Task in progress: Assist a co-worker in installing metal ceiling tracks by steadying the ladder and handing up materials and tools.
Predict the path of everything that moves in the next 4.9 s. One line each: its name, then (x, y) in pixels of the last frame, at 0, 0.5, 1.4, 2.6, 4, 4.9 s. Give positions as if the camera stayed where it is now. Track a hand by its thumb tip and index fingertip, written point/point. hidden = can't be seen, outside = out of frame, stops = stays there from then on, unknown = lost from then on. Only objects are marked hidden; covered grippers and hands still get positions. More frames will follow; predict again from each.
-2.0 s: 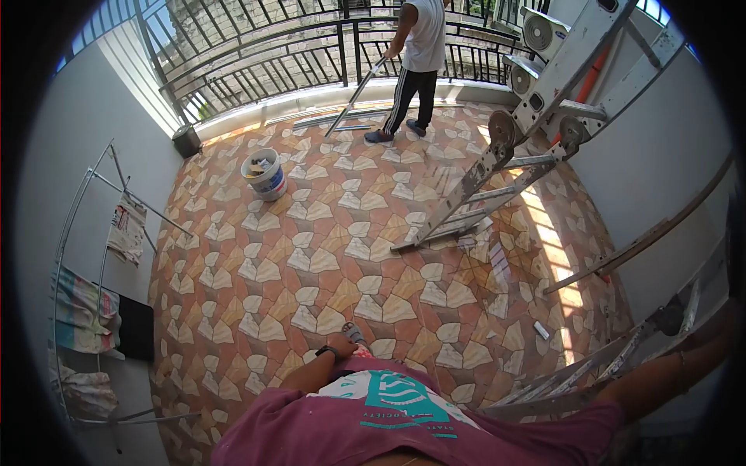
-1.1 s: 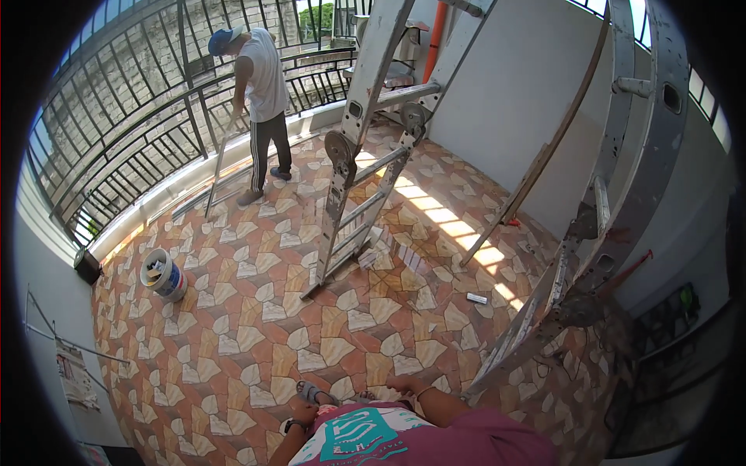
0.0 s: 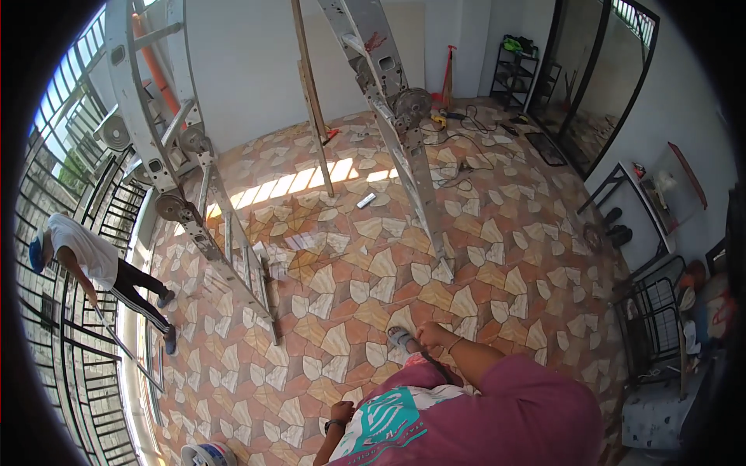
left hand: (353, 400)/(353, 401) (352, 386)/(353, 387) (395, 409)/(395, 406) (500, 385)/(490, 386) (401, 413)/(399, 416) (408, 417)/(406, 418)
right hand: (422, 343)/(419, 342) (444, 377)/(443, 372) (491, 404)/(490, 406) (481, 376)/(483, 360) (505, 396)/(505, 394) (465, 370)/(462, 364)

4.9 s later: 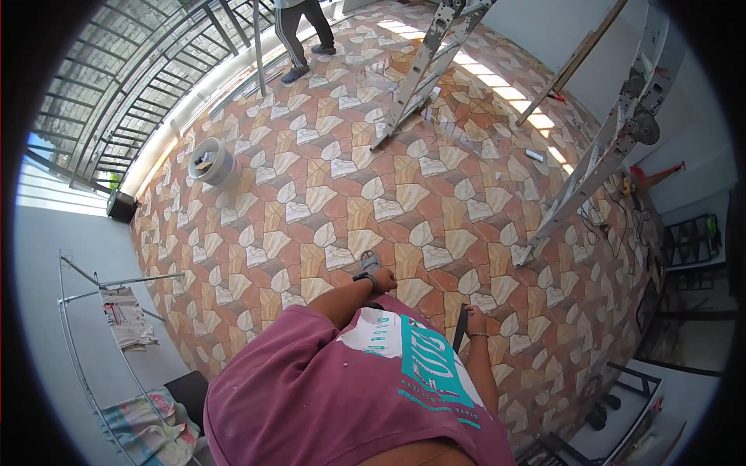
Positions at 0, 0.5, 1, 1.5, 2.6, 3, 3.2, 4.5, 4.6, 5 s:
left hand: (394, 286)/(390, 285) (365, 246)/(362, 248) (449, 218)/(457, 210) (493, 231)/(500, 225) (391, 228)/(390, 227) (454, 198)/(450, 197) (416, 231)/(410, 234) (400, 242)/(398, 241) (395, 246)/(395, 244) (412, 232)/(404, 235)
right hand: (461, 313)/(465, 308) (465, 301)/(464, 299) (507, 197)/(509, 192) (557, 188)/(553, 178) (495, 286)/(490, 288) (493, 244)/(490, 246) (504, 256)/(501, 259) (644, 145)/(645, 127) (660, 156)/(661, 126) (715, 223)/(725, 182)

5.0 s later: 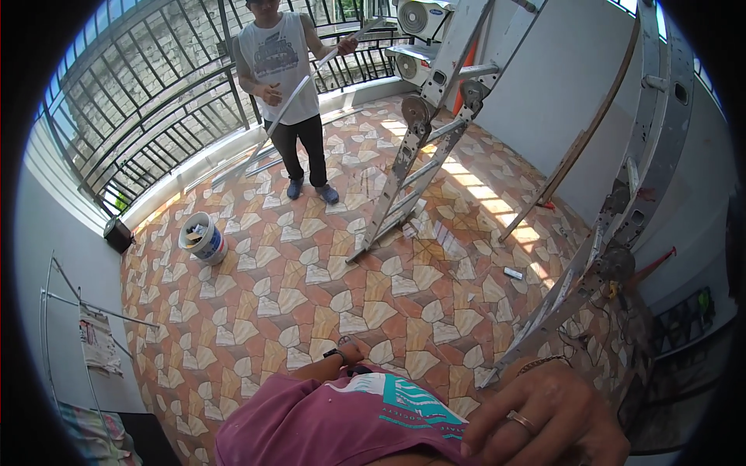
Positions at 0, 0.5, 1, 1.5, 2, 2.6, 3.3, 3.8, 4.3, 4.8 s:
left hand: (364, 356)/(357, 356) (367, 355)/(361, 356) (369, 354)/(364, 355) (363, 352)/(357, 353) (357, 357)/(351, 354) (381, 311)/(378, 313) (394, 262)/(391, 265) (403, 236)/(402, 238) (403, 227)/(401, 228) (422, 156)/(403, 135)
right hand: outside outside (554, 423)/(567, 398) (660, 205)/(686, 209) (629, 196)/(650, 201) (629, 194)/(646, 209) (641, 210)/(663, 229) stops

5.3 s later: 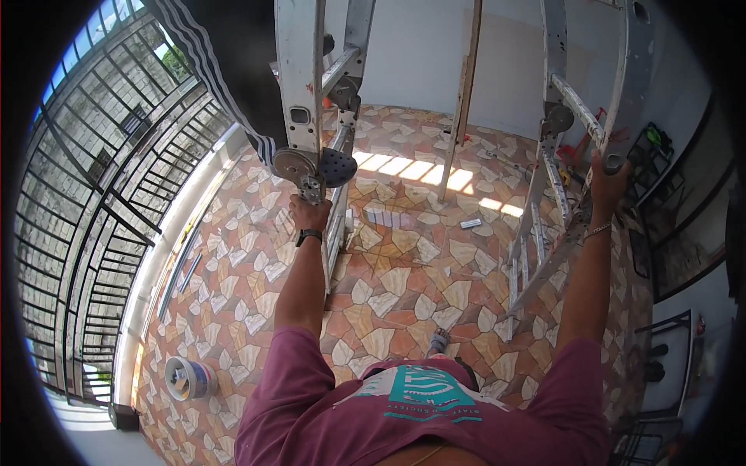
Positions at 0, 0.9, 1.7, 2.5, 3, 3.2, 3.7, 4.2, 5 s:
right hand: (594, 152)/(620, 156) (584, 171)/(608, 175) (582, 176)/(608, 178) (576, 173)/(603, 174) (580, 171)/(605, 174) (579, 168)/(605, 172) (580, 169)/(606, 174) (577, 168)/(605, 173) (569, 171)/(595, 168)

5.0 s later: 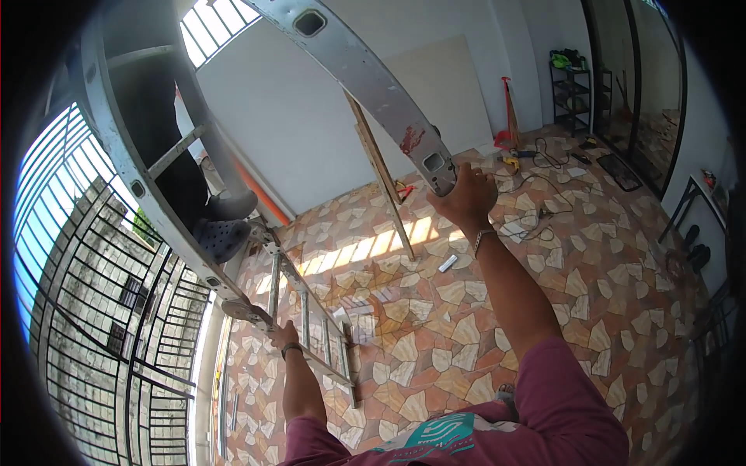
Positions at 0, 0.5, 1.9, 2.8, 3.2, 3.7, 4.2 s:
left hand: (288, 321)/(265, 331) (354, 190)/(306, 174) (393, 99)/(348, 108) (346, 462)/(334, 464) (310, 445)/(302, 446) outside (208, 421)/(210, 424)
right hand: (436, 191)/(460, 167) (434, 198)/(454, 179) (431, 203)/(451, 177) (478, 151)/(507, 137) (358, 282)/(370, 249) (320, 332)/(342, 317) (394, 329)/(401, 325)

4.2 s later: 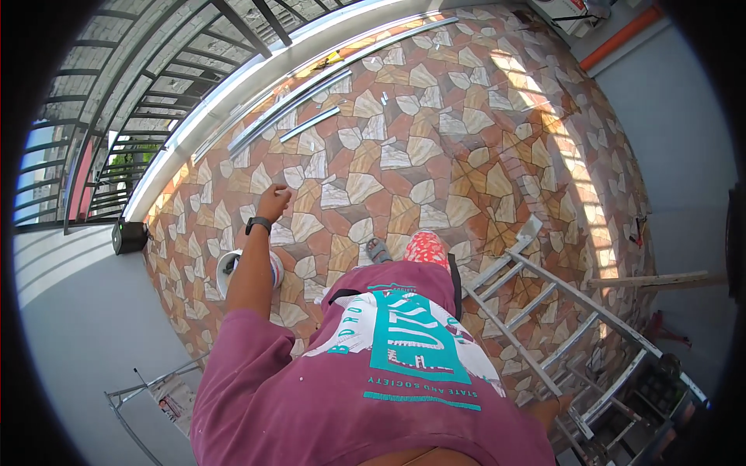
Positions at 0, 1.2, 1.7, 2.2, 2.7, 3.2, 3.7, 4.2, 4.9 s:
yellow-handled tin snips: (328, 59) (328, 59) (320, 66) (298, 78) (320, 244) (386, 395) (385, 464) outside hidden
left hand: (289, 195)/(286, 191) (353, 102)/(329, 115) (360, 84)/(338, 105) (329, 75)/(326, 112) (304, 216)/(323, 252) (555, 382)/(578, 374) (596, 426)/(623, 406) (594, 391)/(615, 371) (594, 383)/(608, 369)
right hand: (556, 391)/(558, 394) (357, 58)/(359, 60) (337, 64)/(337, 61) (319, 65)/(319, 60) (314, 207)/(313, 209) (368, 371)/(359, 370) (380, 447)/(380, 445) outside unknown

